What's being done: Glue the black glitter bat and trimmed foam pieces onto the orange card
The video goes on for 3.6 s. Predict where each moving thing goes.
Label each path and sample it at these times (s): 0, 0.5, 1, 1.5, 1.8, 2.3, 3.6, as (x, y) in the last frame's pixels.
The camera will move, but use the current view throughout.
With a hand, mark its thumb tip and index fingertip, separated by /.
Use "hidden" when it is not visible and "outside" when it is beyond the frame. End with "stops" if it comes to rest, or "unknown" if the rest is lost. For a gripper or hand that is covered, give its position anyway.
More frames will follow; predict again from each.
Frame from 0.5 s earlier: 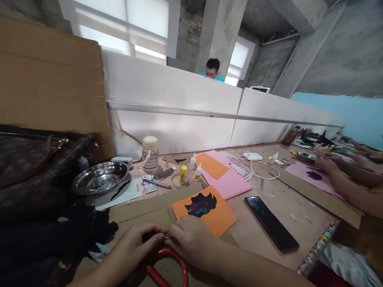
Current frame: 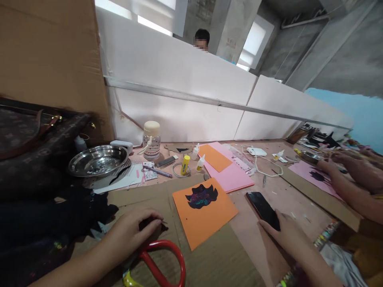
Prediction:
black smartphone: (263, 210) (255, 217) (207, 260) (207, 258) (207, 258) (207, 258) (207, 241)
right hand: (261, 216)/(268, 210) (246, 226)/(252, 208) (211, 261)/(214, 225) (221, 262)/(215, 234) (230, 246)/(224, 228) (226, 249)/(224, 228) (203, 272)/(209, 220)

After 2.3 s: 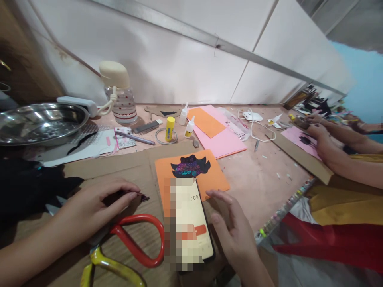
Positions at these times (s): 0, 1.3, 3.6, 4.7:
black smartphone: (190, 223) (193, 207) (240, 169) (240, 169)
right hand: (212, 212)/(211, 194) (188, 229)/(196, 186) (175, 182)/(192, 196) (185, 176)/(194, 186)

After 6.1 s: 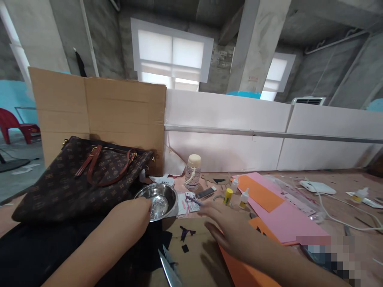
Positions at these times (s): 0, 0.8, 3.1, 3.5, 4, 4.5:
small pink foam strip: hidden (130, 202) (132, 191) (189, 250) (215, 271) (214, 266)
steel bowl: (156, 202) (149, 202) (152, 184) stops
small white digital clock: (163, 181) (161, 178) (174, 176) stops
left hand: (151, 217)/(146, 216) (118, 198)/(122, 203) (129, 188)/(130, 195) (184, 247)/(187, 251) (216, 259)/(211, 264) (212, 262)/(210, 256)
right hand: (208, 220)/(196, 215) (166, 184)/(167, 178) (176, 218)/(172, 211) (218, 260)/(206, 249) (218, 279)/outside (212, 262)/(224, 280)

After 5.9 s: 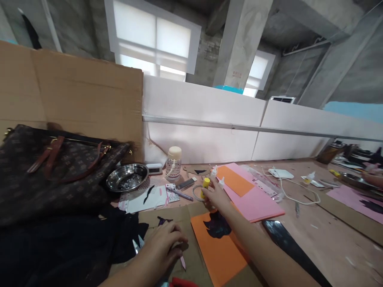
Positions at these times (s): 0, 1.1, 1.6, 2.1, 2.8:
yellow glue stick: (205, 191) hidden hidden (223, 251) (219, 257)
yellow glue stick cap: (206, 183) hidden hidden (157, 236) (143, 214)
left hand: (183, 250)/(182, 245) (189, 280)/(186, 272) unknown

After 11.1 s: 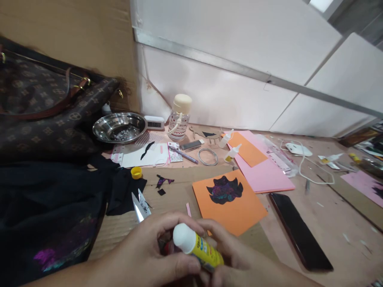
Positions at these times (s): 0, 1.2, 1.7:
yellow glue stick: (199, 247) (209, 213) (205, 207)
left hand: (197, 265)/(201, 242) outside/(187, 257) outside/(186, 255)
right hand: outside/(180, 234) (206, 210)/(204, 211) (203, 207)/(200, 205)

